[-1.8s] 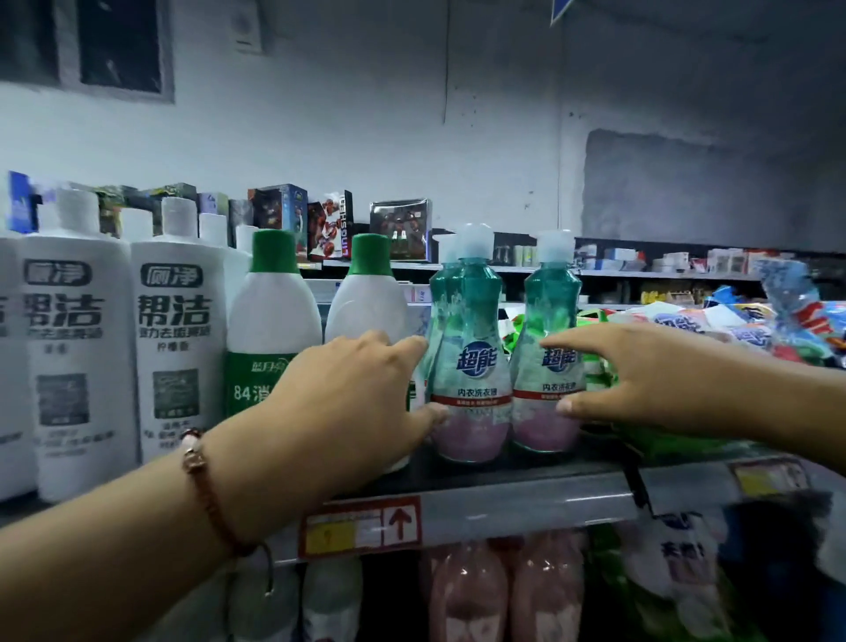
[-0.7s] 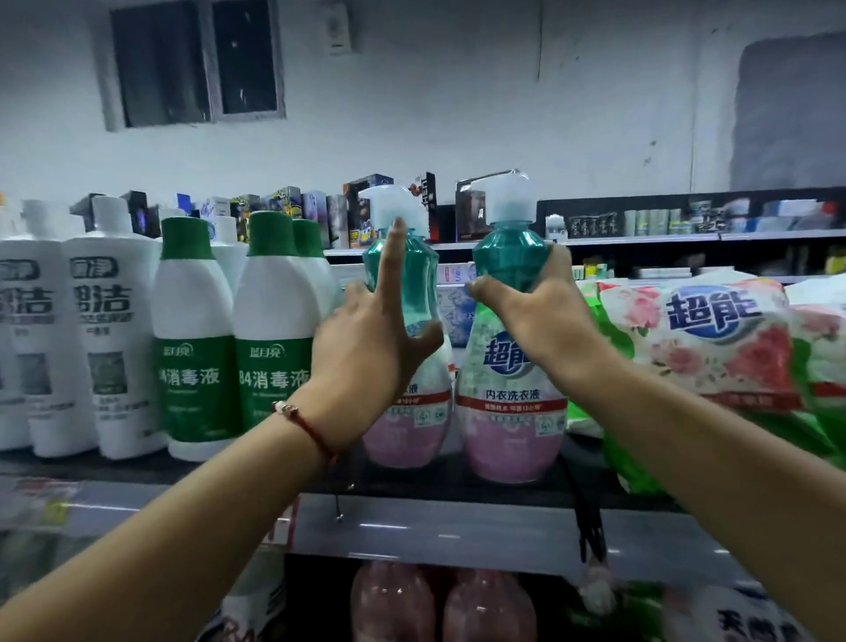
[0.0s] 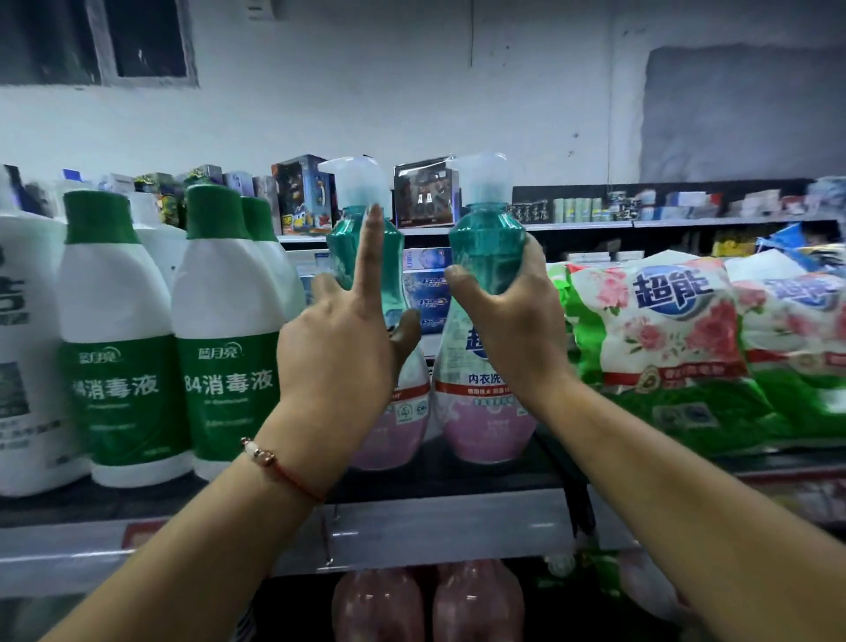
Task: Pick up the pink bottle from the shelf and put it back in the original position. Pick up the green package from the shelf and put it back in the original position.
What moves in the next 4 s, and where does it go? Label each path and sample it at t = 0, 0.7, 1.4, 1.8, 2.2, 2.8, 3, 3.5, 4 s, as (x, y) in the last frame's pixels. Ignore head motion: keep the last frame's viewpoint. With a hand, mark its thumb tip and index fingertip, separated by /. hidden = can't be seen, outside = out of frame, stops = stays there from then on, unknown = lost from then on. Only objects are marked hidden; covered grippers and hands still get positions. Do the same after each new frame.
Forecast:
teal and pink pump bottle: (486, 324) (489, 374) stops
green rose-print soap powder bag: (668, 355) (668, 355) (651, 348) (648, 333) stops
green rose-print soap powder bag: (793, 347) (793, 347) (793, 347) (793, 347) outside outside outside stops
left hand: (423, 308)/(366, 204) (589, 428)/(570, 349) (728, 420)/(746, 335) (736, 415)/(734, 339) outside outside outside (820, 224)/(821, 197) outside
right hand: (452, 263)/(483, 245) (597, 270)/(595, 262) (641, 262)/(630, 264) (671, 198)/(659, 205) (731, 272)/(753, 270) outside/(827, 172) outside outside outside

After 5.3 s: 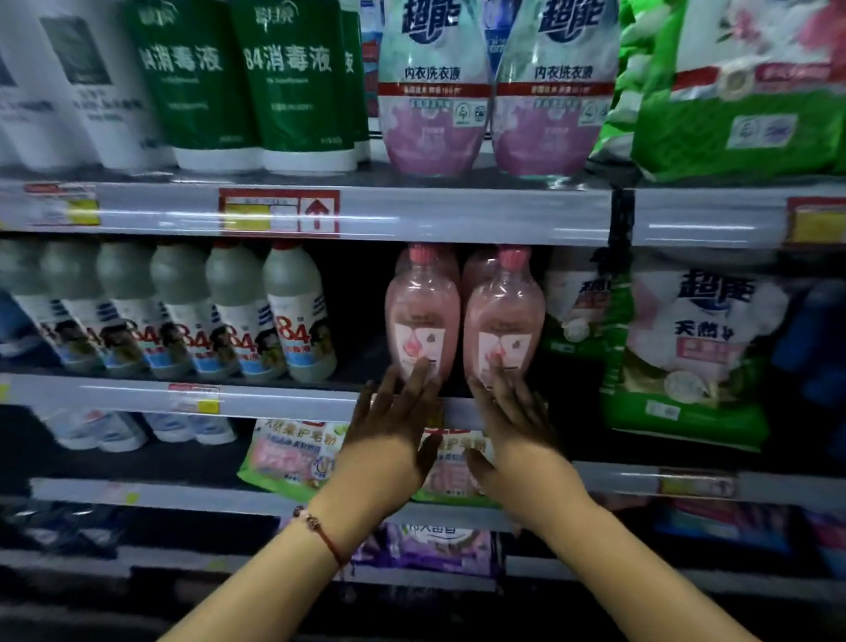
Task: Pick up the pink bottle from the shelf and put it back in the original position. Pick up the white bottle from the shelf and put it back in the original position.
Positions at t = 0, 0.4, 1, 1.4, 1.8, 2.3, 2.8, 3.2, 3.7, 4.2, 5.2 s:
left hand: (435, 436)/(430, 380) (433, 391)/(426, 350) (423, 363)/(377, 317) (427, 447)/(406, 386) (335, 502)/(307, 449) (225, 448)/(217, 393) (257, 439)/(267, 393) (258, 427)/(261, 361) (227, 426)/(217, 370) (162, 431)/(161, 375) (135, 409)/(128, 363)
right hand: (463, 444)/(478, 365) (484, 390)/(508, 341) (477, 354)/(538, 315) (466, 451)/(473, 376) (396, 518)/(392, 427) (256, 451)/(285, 369) (276, 426)/(296, 360) (278, 421)/(301, 357) (223, 418)/(258, 359) (231, 413)/(251, 357) (175, 419)/(199, 359)

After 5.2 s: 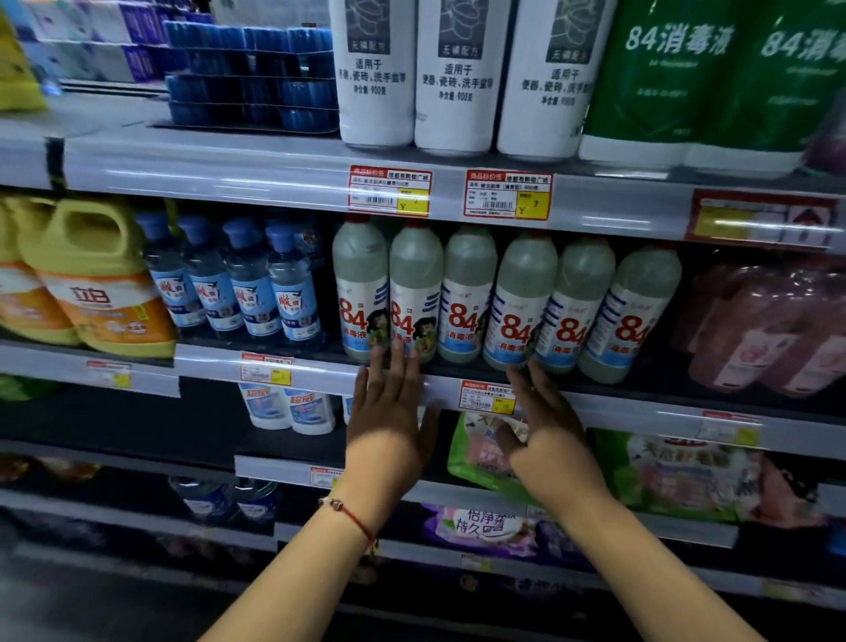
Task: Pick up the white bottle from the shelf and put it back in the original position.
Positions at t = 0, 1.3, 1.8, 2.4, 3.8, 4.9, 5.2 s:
white 84 disinfectant bottle: (629, 315) (629, 315) (629, 315) (628, 310) (620, 330) stops
left hand: (437, 405)/(411, 355) (393, 377)/(367, 331) (444, 405)/(420, 359) (531, 429)/(510, 378) (379, 421)/(353, 364) (233, 404)/(240, 358) (231, 390)/(242, 342)
right hand: (494, 420)/(511, 359) (487, 428)/(503, 362) (598, 392)/(631, 347) (583, 363)/(618, 347) (465, 428)/(474, 376) (253, 387)/(285, 337) (247, 383)/(294, 355)

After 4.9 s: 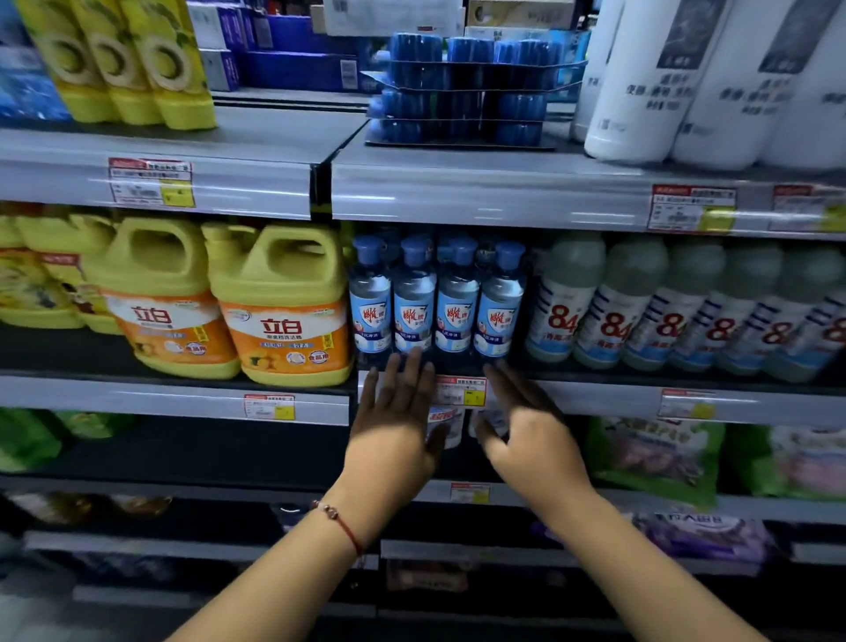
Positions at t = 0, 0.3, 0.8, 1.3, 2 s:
left hand: (445, 432)/(423, 382) (445, 418)/(423, 365) (388, 413)/(373, 373) (407, 407)/(399, 371) (413, 397)/(390, 344)
right hand: (473, 413)/(489, 359) (469, 410)/(484, 376) (429, 403)/(442, 353) (465, 408)/(482, 364) (441, 405)/(454, 349)

